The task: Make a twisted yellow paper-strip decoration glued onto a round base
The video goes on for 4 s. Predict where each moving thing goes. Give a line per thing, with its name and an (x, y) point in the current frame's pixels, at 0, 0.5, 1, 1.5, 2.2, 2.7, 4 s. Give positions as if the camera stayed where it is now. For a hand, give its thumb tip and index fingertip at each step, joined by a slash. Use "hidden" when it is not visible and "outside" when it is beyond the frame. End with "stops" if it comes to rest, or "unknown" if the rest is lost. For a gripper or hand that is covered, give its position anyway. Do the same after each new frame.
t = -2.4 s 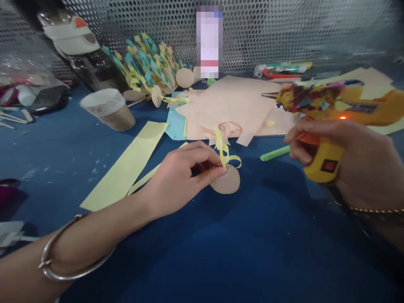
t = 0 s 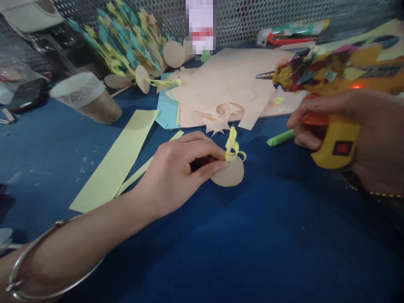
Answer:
right hand: (301, 104)/(311, 130) (303, 105)/(301, 127) (305, 106)/(324, 129) (307, 109)/(326, 133) (304, 108)/(305, 128) (303, 109)/(303, 131) (300, 104)/(299, 126)

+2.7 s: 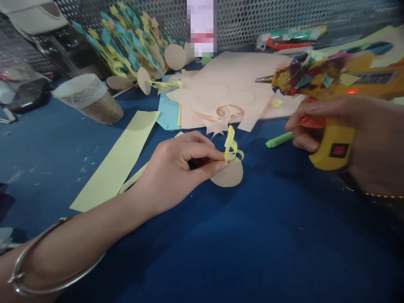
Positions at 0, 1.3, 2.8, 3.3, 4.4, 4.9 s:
right hand: (301, 112)/(301, 134) (298, 108)/(298, 129) (304, 109)/(309, 129) (302, 111)/(305, 129) stops

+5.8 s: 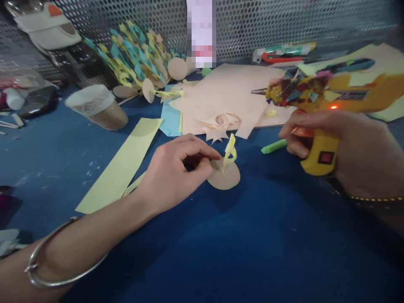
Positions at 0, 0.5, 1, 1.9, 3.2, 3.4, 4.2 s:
yellow hot glue gun: (330, 100) (375, 121) outside stops
twisted yellow paper strip: (230, 151) (230, 151) (230, 151) (231, 150) (231, 155) (229, 148) (206, 126)
round beige paper base: (224, 174) (224, 174) (224, 174) (224, 174) (224, 174) (224, 174) (215, 152)
left hand: (207, 160)/(219, 161) (195, 151)/(206, 148) (192, 149)/(205, 140) (223, 169)/(224, 166) (223, 168)/(226, 169) (222, 165)/(224, 163) (206, 141)/(206, 148)

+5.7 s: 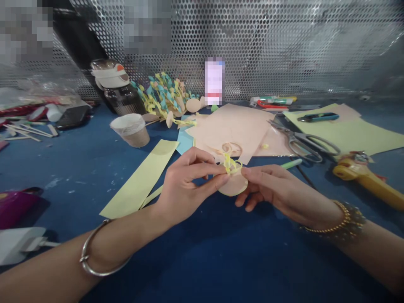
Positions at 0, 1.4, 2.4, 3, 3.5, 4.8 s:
twisted yellow paper strip: (230, 164) (228, 178) (230, 180) (231, 180) (232, 183) (228, 184)
round beige paper base: (232, 183) (225, 200) stops
small yellow paper star: (264, 146) (264, 146) hidden hidden hidden (236, 166)
left hand: (224, 176)/(226, 176) (230, 177)/(232, 172) (231, 177)/(234, 176) (233, 179)/(236, 174) (230, 175)/(237, 173) (226, 169)/(229, 157)
right hand: (239, 172)/(233, 190) (246, 171)/(241, 170) (261, 151)/(254, 155) (245, 177)/(242, 168) (273, 143)/(259, 148) (241, 169)/(234, 150)

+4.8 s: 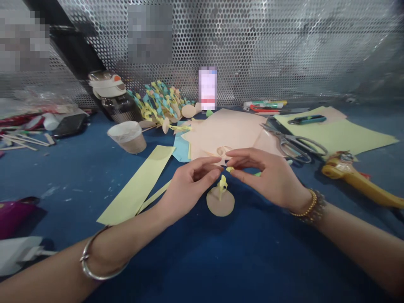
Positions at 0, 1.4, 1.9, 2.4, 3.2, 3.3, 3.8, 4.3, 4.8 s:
yellow hot glue gun: (351, 173) (351, 173) hidden hidden (261, 149) (260, 149) (260, 154) (261, 158) (260, 159)
small yellow paper star: (230, 169) (216, 164) (213, 162) (207, 157) stops
left hand: (220, 172)/(222, 161) (213, 166)/(217, 160) (211, 163)/(216, 158) (205, 158)/(209, 154) (202, 154)/(207, 152) (202, 154)/(207, 152) (203, 155)/(206, 151) (202, 154)/(205, 153) (206, 160)/(207, 151)

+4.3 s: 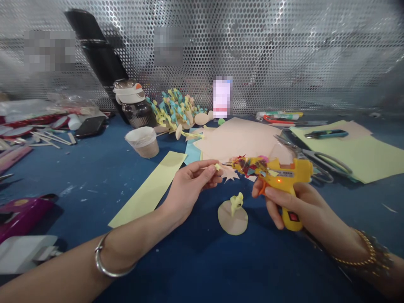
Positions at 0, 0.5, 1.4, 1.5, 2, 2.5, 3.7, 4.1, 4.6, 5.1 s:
left hand: (216, 166)/(219, 164) (220, 172)/(221, 162) stops
right hand: (262, 187)/(260, 205) (263, 188)/(257, 201) (263, 188)/(262, 207) (263, 188)/(261, 206) (263, 189)/(260, 207) (262, 189)/(263, 210) (262, 190)/(271, 214) (263, 191)/(270, 213) (261, 192)/(274, 217) (261, 193)/(278, 221)

